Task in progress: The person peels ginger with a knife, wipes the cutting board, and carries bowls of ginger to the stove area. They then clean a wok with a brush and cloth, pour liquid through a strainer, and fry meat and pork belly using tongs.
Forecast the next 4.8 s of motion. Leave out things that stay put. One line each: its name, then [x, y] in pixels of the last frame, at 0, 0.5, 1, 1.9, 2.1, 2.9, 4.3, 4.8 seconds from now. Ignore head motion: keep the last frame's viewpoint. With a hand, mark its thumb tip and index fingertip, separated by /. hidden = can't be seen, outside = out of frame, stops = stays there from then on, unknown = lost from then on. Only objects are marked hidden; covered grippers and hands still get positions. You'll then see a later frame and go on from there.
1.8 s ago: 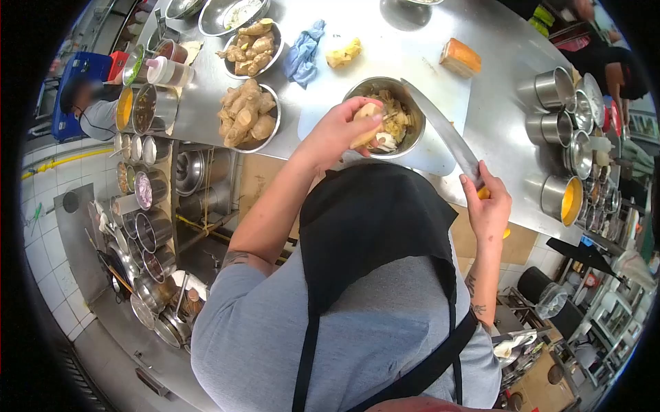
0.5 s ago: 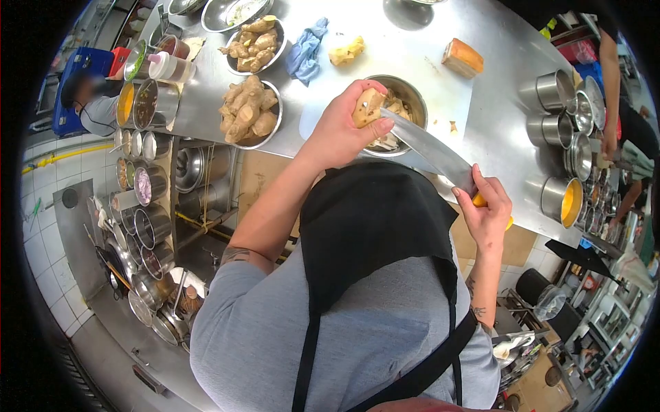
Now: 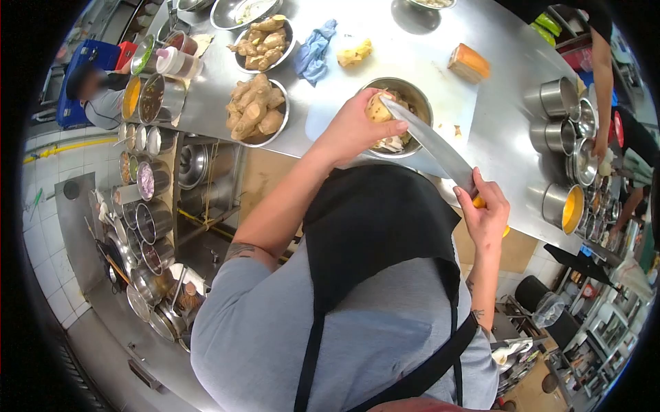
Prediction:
large knife with orange handle: [445, 158] [455, 156] [451, 144] [435, 113] [435, 113] [435, 113] [481, 158] [519, 194]
oval piece of ginger: [379, 108] [383, 119] [374, 111] hidden hidden [247, 35] stops
knobby peeled yellow ginger piece: [354, 54] [354, 54] [354, 54] [337, 34] [263, 17] [264, 37] stops
steel pot of ginger peelings: [394, 117] [394, 117] [394, 117] [394, 117] [394, 117] [397, 116] [529, 157] [529, 157]
ginger peel scraps: hidden hidden hidden hidden hidden hidden [461, 134] [490, 148]
left hand: [407, 123]/[397, 103] [400, 136]/[399, 121] [397, 121]/[386, 110] [330, 50]/[331, 26] [264, 35]/[263, 11] [211, 64]/[204, 55] [448, 168]/[442, 128] [483, 149]/[495, 127]
right hand: [458, 192]/[476, 170] [461, 182]/[478, 167] [461, 182]/[476, 167] [443, 160]/[460, 143] [438, 144]/[452, 123] [421, 121]/[434, 129] [485, 211]/[495, 210] [504, 240]/[511, 246]

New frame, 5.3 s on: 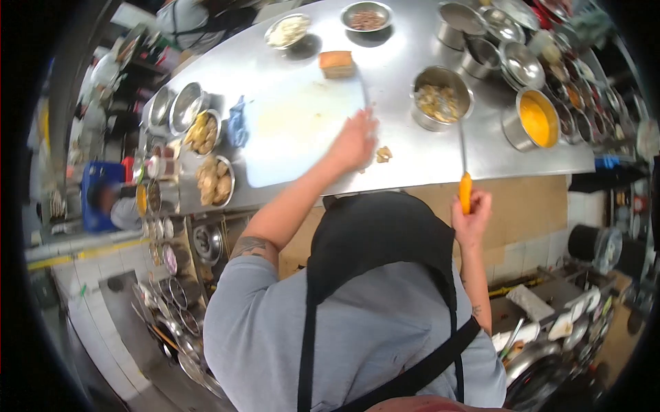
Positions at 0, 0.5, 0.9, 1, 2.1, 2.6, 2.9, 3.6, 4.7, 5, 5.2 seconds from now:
large knife with orange handle: [464, 154] [436, 150] [412, 155] [409, 160] [431, 165] [383, 145] [370, 144] [427, 161] [413, 162] [422, 156] [420, 146]
blue cloth: [237, 124] [239, 109] [258, 85] [258, 96] [394, 180] [285, 202] [260, 163] [294, 90] [378, 89] [380, 202] [389, 188]
left hand: [371, 139]/[372, 123] [244, 111]/[231, 114] [256, 97]/[253, 90] [270, 97]/[269, 90] [384, 186]/[402, 175] [269, 212]/[272, 198] [261, 171]/[254, 160] [296, 105]/[295, 100] [381, 105]/[380, 108] [388, 195]/[389, 192] [386, 184]/[396, 183]
right hand: [457, 197]/[470, 200] [431, 206]/[445, 205] [398, 214]/[412, 214] [393, 218]/[407, 220] [400, 223]/[417, 227] [368, 204]/[382, 199] [370, 201]/[379, 192] [404, 218]/[419, 212] [407, 225]/[420, 217] [418, 220]/[430, 209] [424, 210]/[429, 201]

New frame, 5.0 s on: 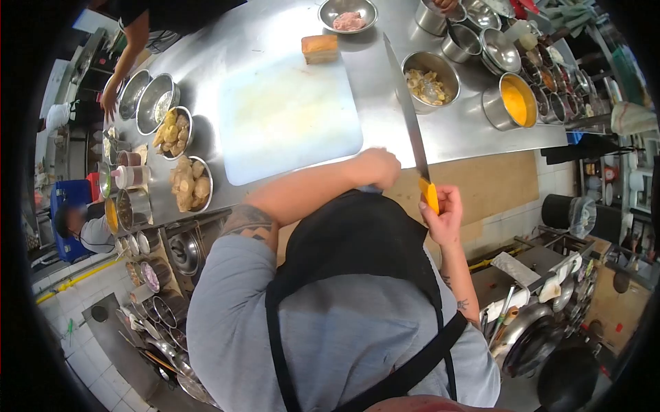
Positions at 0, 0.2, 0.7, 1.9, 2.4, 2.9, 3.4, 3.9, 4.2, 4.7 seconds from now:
large knife with orange handle: [416, 139] [415, 129] [381, 113] [296, 102] stops
oval piece of ginger: [161, 135] [161, 135] [161, 135] [161, 135] [164, 134] [228, 145] [463, 213] [468, 205] [458, 177] [463, 143]
knobby peeled yellow ginger piece: [170, 130] [170, 130] [170, 130] [170, 130] [175, 133] [251, 153] [468, 234] [466, 222] [456, 192] [459, 151]
blue cloth: [372, 187] [383, 172] [354, 167] hidden [381, 121] stops
steel bowl heaped with unpeeled ginger: [191, 184] [191, 184] [191, 184] [188, 187] [189, 201] [232, 219] [379, 208] [410, 207] [401, 184] [369, 156]
steel bowl of mixed ginger pieces: [174, 133] [174, 133] [174, 133] [174, 133] [178, 137] [249, 151] [461, 224] [460, 215] [451, 188] [457, 151]
left hand: [384, 180]/[383, 177] [385, 168]/[392, 167] [350, 163]/[364, 149] [192, 210]/[192, 209] [192, 218]/[192, 216] [225, 235]/[226, 230] [351, 214]/[355, 203] [390, 205]/[395, 197] [385, 183]/[387, 178] [352, 157]/[354, 155]
right hand: [423, 201]/[434, 190] [432, 191]/[434, 182] [421, 162]/[427, 151] [209, 121]/[215, 122] [192, 134]/[196, 129] [282, 155]/[291, 152] [470, 246]/[472, 247] [458, 235]/[459, 237] [453, 204]/[453, 206] [456, 163]/[458, 165]

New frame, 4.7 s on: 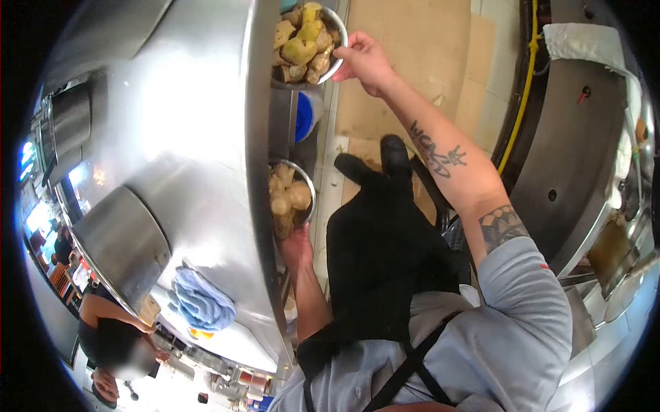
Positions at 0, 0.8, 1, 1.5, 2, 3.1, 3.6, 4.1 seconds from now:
left hand: [282, 226]/[282, 216] [308, 231]/[317, 221] [324, 251]/[333, 259] [499, 96]/[489, 91] unknown
right hand: [334, 50]/[341, 47] [296, 53]/[301, 54] [373, 112]/[372, 108] [509, 125]/[503, 120] [606, 34]/[598, 32] [645, 130]/[638, 149] [650, 151]/[646, 157] unknown

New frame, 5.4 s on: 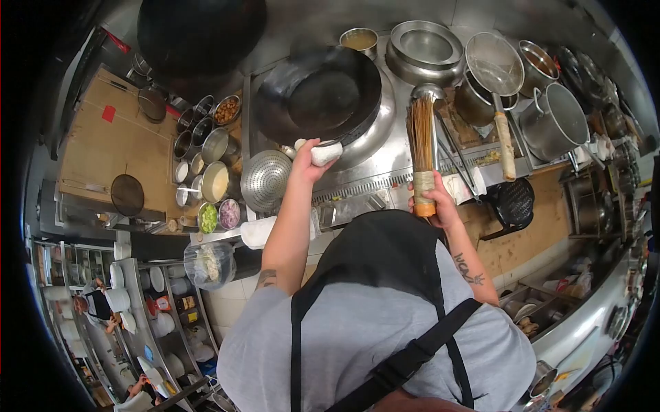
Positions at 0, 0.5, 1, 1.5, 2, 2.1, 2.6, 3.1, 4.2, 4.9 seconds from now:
stained folded white cloth: [322, 152] [322, 153] [326, 147] [298, 172] [287, 153] [288, 143] [285, 162] [309, 149] [313, 151] [317, 150]
bamboo wok brush: [423, 160] [418, 163] [414, 166] [364, 139] [330, 139] [328, 134] [348, 130] [329, 86] [303, 109] [332, 104]
black wok: [318, 97] [319, 100] [318, 95] [295, 102] [306, 93] [307, 85] [300, 104] [316, 99] stops
left hand: [315, 136]/[323, 138] [313, 138]/[323, 139] [323, 138]/[330, 137] [296, 161]/[298, 161] [292, 156]/[288, 148] [293, 152]/[287, 138] [293, 166]/[290, 157] [316, 145]/[318, 144] [318, 145]/[320, 142] [322, 145]/[325, 143]
right hand: [426, 192]/[425, 171] [423, 200]/[419, 175] [417, 199]/[416, 179] [383, 171]/[380, 139] [344, 151]/[339, 139] [345, 145]/[339, 133] [363, 134]/[359, 126] [332, 95]/[336, 91] [309, 107]/[311, 109] [330, 104]/[334, 101]

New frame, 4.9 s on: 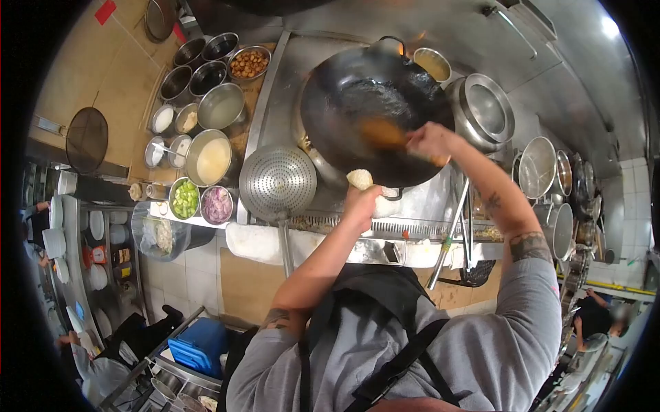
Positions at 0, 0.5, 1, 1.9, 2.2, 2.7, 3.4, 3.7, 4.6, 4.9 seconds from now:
stained folded white cloth: [369, 190] [369, 190] [371, 191] [372, 192] [372, 192] [371, 191] [360, 247] [364, 252] [373, 260] [373, 260]
bamboo wok brush: [399, 139] [427, 101] [418, 92] [367, 123] [465, 78] [450, 89] [434, 220] stops
left hand: [379, 188]/[379, 183] [382, 192]/[378, 183] [381, 191]/[381, 185] [381, 191]/[381, 185] [381, 191]/[379, 184] [379, 190]/[380, 186] [367, 243]/[364, 232] [371, 248]/[366, 236] [377, 254]/[373, 244] [379, 254]/[375, 245]
right hand: [403, 143]/[403, 137] [425, 125]/[430, 123] [414, 115]/[420, 116] [379, 135]/[381, 131] [451, 98]/[457, 107] [452, 116]/[459, 110] [497, 185]/[511, 182] [497, 278]/[510, 261] [493, 284]/[504, 269] [495, 284]/[506, 270]

